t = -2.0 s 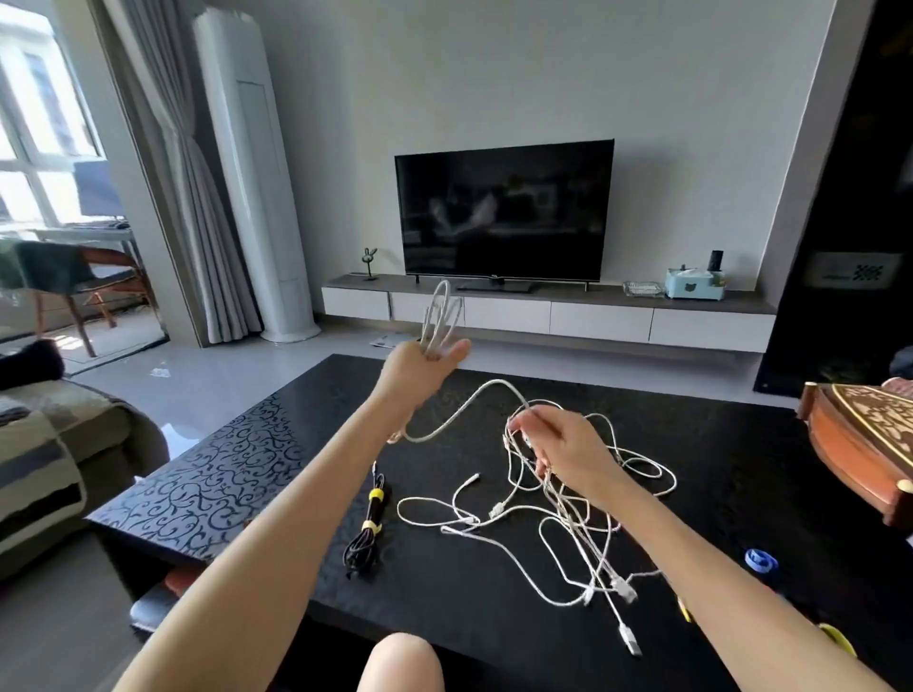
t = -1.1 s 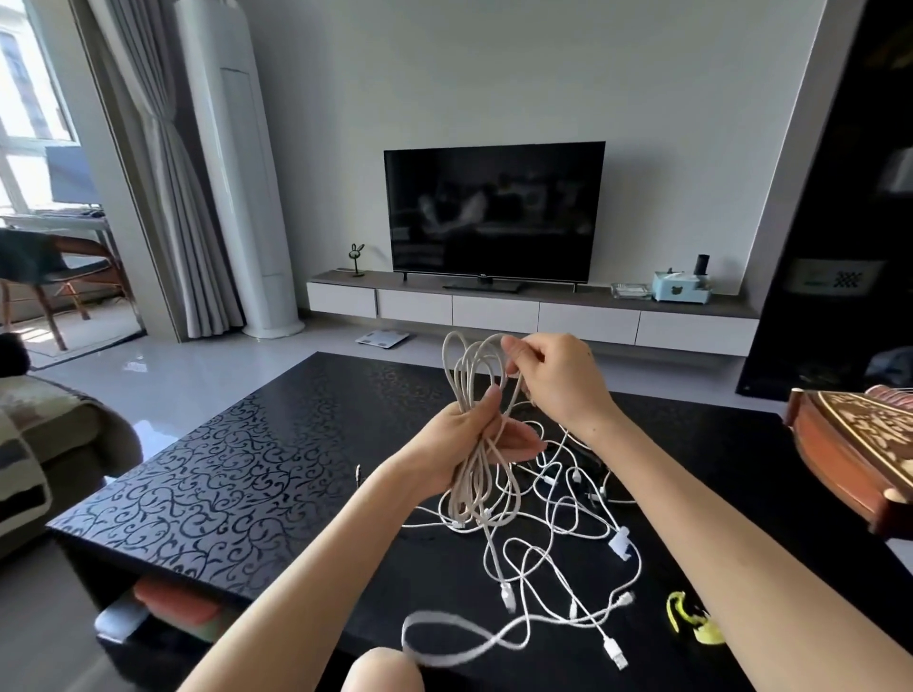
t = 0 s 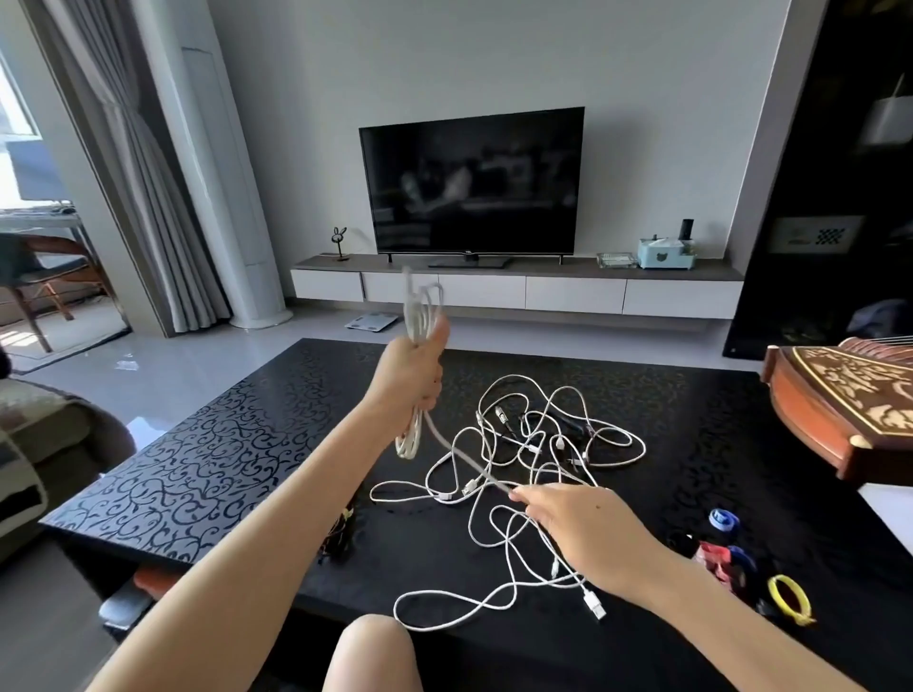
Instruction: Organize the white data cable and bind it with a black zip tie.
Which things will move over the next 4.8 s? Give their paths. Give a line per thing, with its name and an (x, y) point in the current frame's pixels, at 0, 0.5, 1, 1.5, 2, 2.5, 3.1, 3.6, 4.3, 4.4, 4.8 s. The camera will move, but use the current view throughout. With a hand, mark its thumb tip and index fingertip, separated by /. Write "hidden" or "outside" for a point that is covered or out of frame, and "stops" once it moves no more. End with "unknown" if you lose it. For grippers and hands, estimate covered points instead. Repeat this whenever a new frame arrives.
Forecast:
white data cable: (417, 364) (494, 478) (511, 550) (555, 605) (608, 666) (582, 557) (643, 570) (753, 591) (690, 595) (694, 596) (708, 550)
black cable tie: hidden hidden hidden (766, 613) (766, 613) (766, 613) (766, 613) (790, 604) (715, 570) stops
left hand: (451, 318)/(444, 357) (565, 455)/(543, 499) (566, 564)/(562, 566) (551, 632)/(520, 582) outside/(636, 673) (589, 488)/(593, 526) (682, 537)/(676, 548) (778, 619)/(750, 606) (708, 553)/(695, 563) (713, 554)/(708, 566) (712, 560)/(714, 581)
right hand: (520, 507)/(507, 509) (534, 450)/(549, 430) (578, 526)/(570, 493) (557, 595)/(568, 598) outside (781, 583)/(771, 594) (756, 542)/(764, 563) (792, 561)/(792, 562) (740, 565)/(747, 567) (738, 555)/(734, 563) (731, 570)/(720, 554)

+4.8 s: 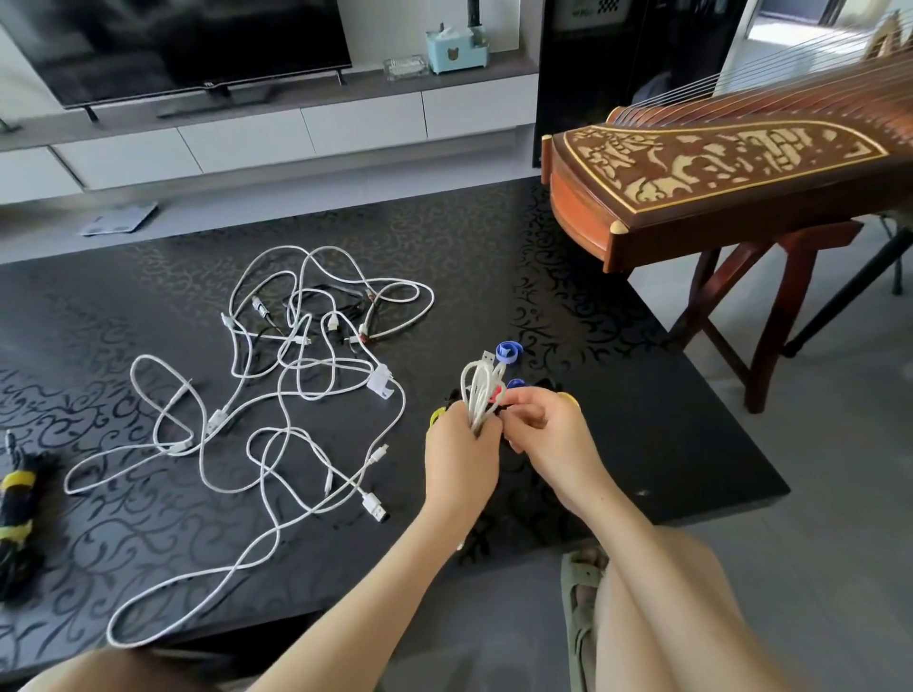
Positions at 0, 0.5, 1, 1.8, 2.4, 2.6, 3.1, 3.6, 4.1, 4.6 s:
white data cable: (478, 407) (448, 459) (379, 508) (380, 564) (329, 538) (296, 549) (290, 620) (305, 598) (364, 491) (372, 523)
black cable tie: (499, 411) (489, 426) (440, 461) (417, 447) (423, 525) (462, 443) (387, 469) (456, 515) (392, 502) (408, 561)
left hand: (484, 415)/(484, 439) (476, 426)/(462, 448) (420, 460)/(402, 484) (403, 450)/(397, 483) (353, 464)/(329, 488) (338, 466)/(314, 492) (240, 443)/(366, 522) (292, 452)/(349, 531) (341, 518)/(366, 547) (338, 482)/(384, 525)
right hand: (503, 417)/(494, 403) (485, 440)/(477, 407) (454, 499)/(464, 509) (388, 497)/(403, 431) outside/(378, 518) (452, 452)/(436, 377) (350, 463)/(335, 372) (355, 483)/(322, 400) (338, 502)/(361, 488) (348, 538)/(354, 517)

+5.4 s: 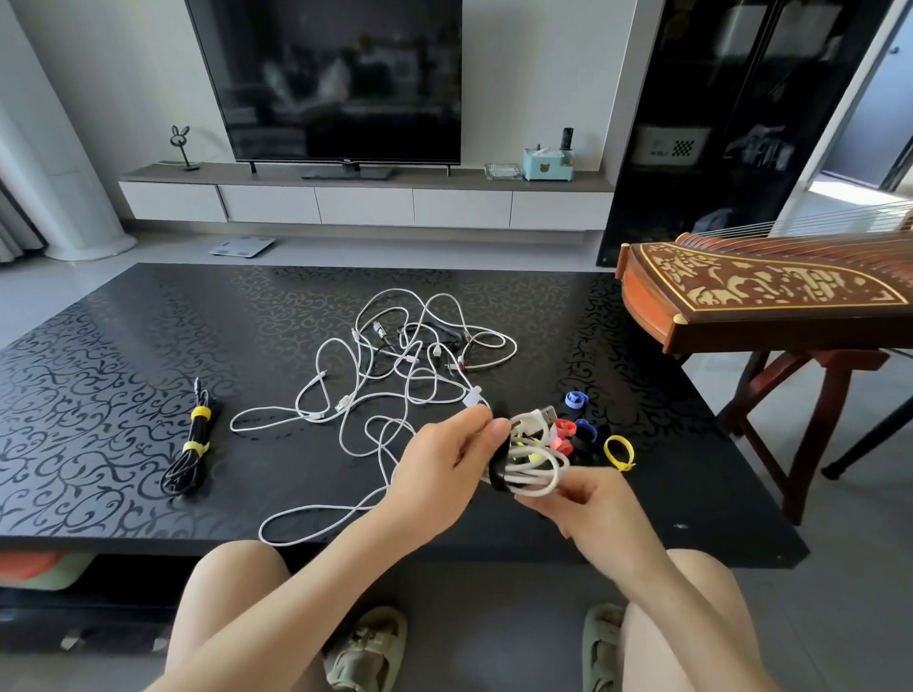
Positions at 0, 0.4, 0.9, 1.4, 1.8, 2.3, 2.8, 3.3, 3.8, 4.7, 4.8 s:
white data cable: (511, 462) (532, 510) (529, 526) (523, 529) (514, 511) (515, 513) (518, 539) (520, 545) (522, 528) (525, 523) (533, 513)
black cable tie: (499, 459) (520, 489) (526, 491) (531, 489) (522, 478) (523, 483) (526, 503) (514, 522) (516, 504) (527, 480) (535, 477)
left hand: (499, 419)/(469, 455) (531, 455)/(489, 487) (528, 470)/(486, 514) (524, 471)/(485, 517) (516, 456)/(479, 491) (518, 459)/(482, 501) (522, 481)/(489, 521) (528, 488)/(489, 528) (518, 470)/(493, 509) (526, 480)/(497, 510) (528, 499)/(498, 517)
right hand: (512, 484)/(519, 512) (533, 456)/(511, 447) (544, 443)/(527, 419) (535, 450)/(525, 437) (538, 437)/(521, 424) (537, 426)/(519, 423) (529, 490)/(504, 450) (522, 507)/(520, 486) (523, 461)/(513, 463) (524, 449)/(522, 455) (534, 439)/(533, 447)

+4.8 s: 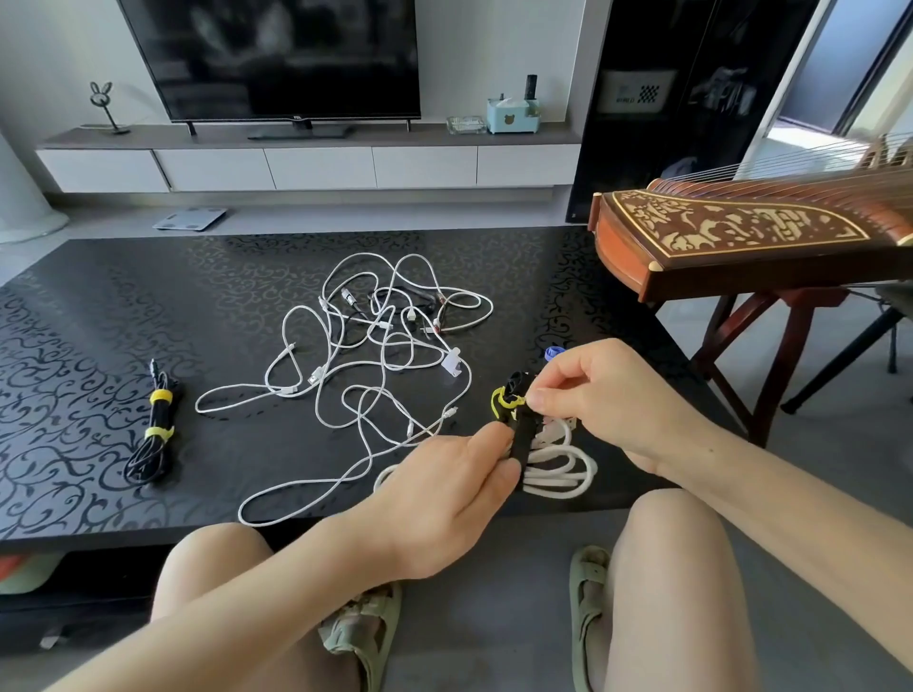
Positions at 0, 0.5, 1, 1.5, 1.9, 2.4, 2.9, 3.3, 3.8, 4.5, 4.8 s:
white data cable: (525, 468) (488, 498) (475, 505) (492, 477) (555, 406) (563, 391) (509, 432) (489, 421) (465, 417) (457, 396) (495, 350)
black cable tie: (524, 432) (516, 446) (525, 450) (540, 408) (533, 386) (538, 363) (544, 377) (518, 363) (508, 365) (496, 345) (506, 340)
left hand: (520, 455)/(490, 475) (517, 455)/(502, 507) (518, 464)/(517, 500) (528, 434)/(539, 469) (523, 400)/(513, 389) (497, 374)/(536, 354) (522, 372)/(537, 394) (488, 356)/(510, 365) (491, 370)/(493, 378) (474, 342)/(478, 358) (496, 353)/(490, 365)
right hand: (521, 394)/(520, 402) (509, 376)/(516, 393) (506, 356)/(512, 367) (519, 320)/(524, 335) (524, 312)/(530, 330) (534, 323)/(529, 327) (539, 339)/(540, 342) (545, 377)/(528, 360) (555, 394)/(531, 379) (534, 357)/(543, 396) (517, 336)/(519, 373)

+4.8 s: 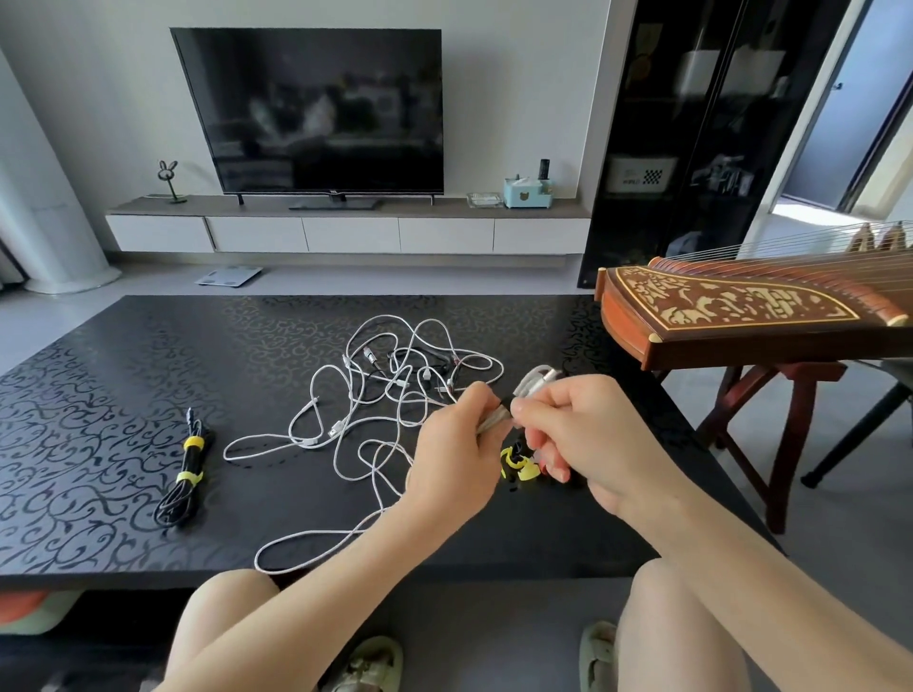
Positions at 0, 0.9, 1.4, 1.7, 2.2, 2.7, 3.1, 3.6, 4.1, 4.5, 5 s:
white data cable: (499, 414) (490, 443) (486, 442) (504, 395) (542, 413) (447, 466) (451, 454) (531, 430) (543, 430) (544, 462) (534, 446)
black cable tie: (508, 407) (521, 393) (510, 387) (514, 376) (531, 428) (451, 488) (453, 474) (530, 461) (529, 475) (529, 485) hidden
black cable tie: hidden hidden hidden hidden hidden (570, 463) (570, 463) (573, 436) (621, 446) (602, 435) (530, 425)
left hand: (500, 416)/(494, 427) (514, 399)/(524, 420) (504, 388)/(511, 419) (508, 388)/(496, 407) (491, 398)/(534, 471) (454, 415)/(465, 449) (484, 450)/(465, 441) (566, 413)/(571, 423) (576, 424)/(559, 431) (551, 414)/(576, 454) (525, 405)/(556, 444)
right hand: (517, 404)/(518, 436) (526, 396)/(501, 418) (526, 388)/(516, 407) (524, 378)/(508, 407) (534, 433)/(540, 410) (585, 488)/(577, 476) (558, 450)/(568, 445) (574, 425)/(563, 425) (626, 450)/(611, 435) (606, 434)/(587, 415) (548, 434)/(532, 415)

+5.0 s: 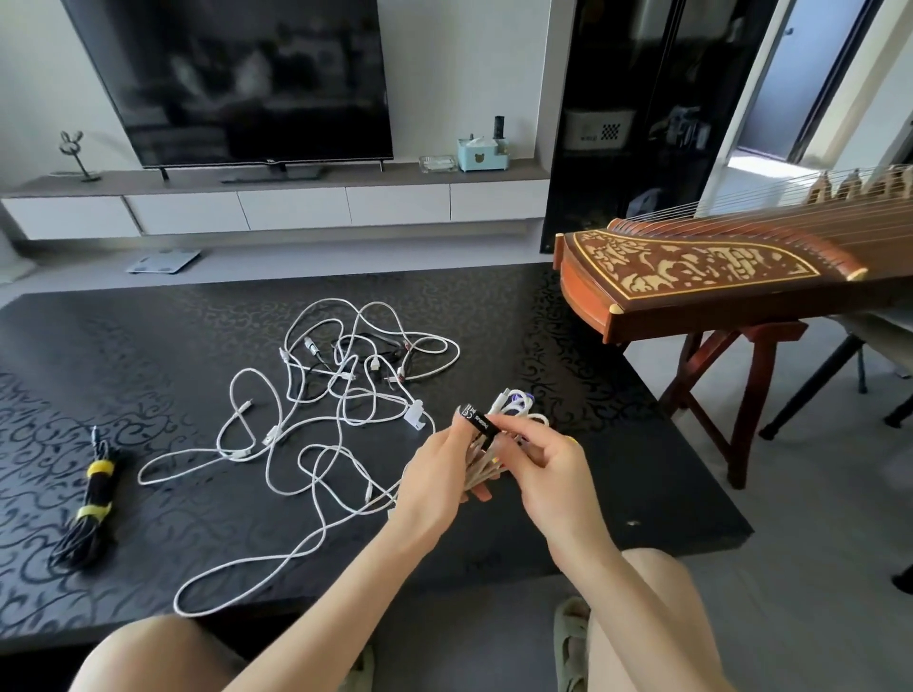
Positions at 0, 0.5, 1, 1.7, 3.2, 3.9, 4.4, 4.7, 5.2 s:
white data cable: (482, 454) (479, 448) (498, 500) (547, 575) (504, 530) (515, 540) (496, 503) (471, 465) (447, 429)
black cable tie: (481, 424) (488, 461) (494, 490) (527, 530) (524, 507) (542, 510) (508, 480) (485, 422) (464, 424)
left hand: (470, 408)/(508, 448) (468, 408)/(499, 440) (493, 461)/(492, 511) (542, 549)/(531, 581) (519, 538)/(522, 520) (536, 563)/(527, 524) (519, 538)/(519, 522) (493, 435)/(490, 474) (455, 397)/(435, 452)
right hand: (499, 437)/(479, 419) (470, 460)/(483, 407) (531, 487)/(516, 486) (531, 507)/(522, 515) (522, 465)/(515, 454) (510, 445)/(504, 458) (513, 463)/(512, 457) (496, 392)/(491, 403) (479, 426)/(483, 466)

